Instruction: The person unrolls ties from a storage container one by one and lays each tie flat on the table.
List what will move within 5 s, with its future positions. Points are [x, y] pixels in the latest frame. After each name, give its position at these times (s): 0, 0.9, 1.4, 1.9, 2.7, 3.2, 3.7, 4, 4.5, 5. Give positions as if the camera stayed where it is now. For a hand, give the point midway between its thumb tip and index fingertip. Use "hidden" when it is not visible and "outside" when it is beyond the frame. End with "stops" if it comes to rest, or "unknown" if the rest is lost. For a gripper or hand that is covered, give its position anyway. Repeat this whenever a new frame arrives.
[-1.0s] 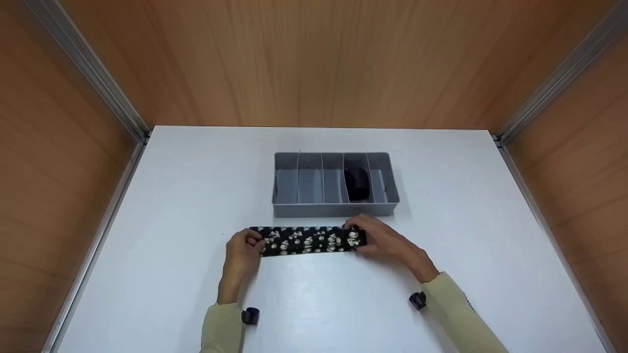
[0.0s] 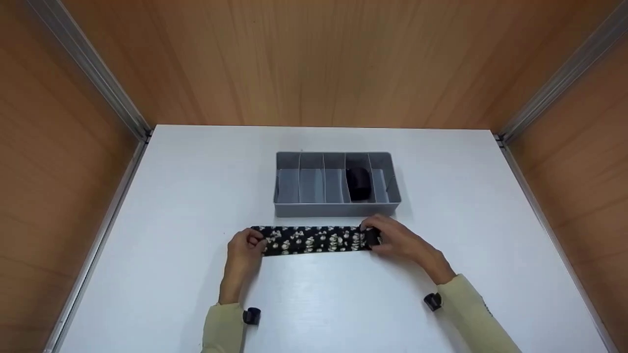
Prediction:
black floral tie: [316, 239] [322, 239] [326, 239] [328, 239] [333, 239] [336, 238] [338, 238] [340, 238] [344, 238] [346, 239]
right hand: [362, 240] [373, 241] [380, 240] [385, 241] [395, 240] [401, 240] [406, 240] [409, 239] [417, 240] [422, 241]

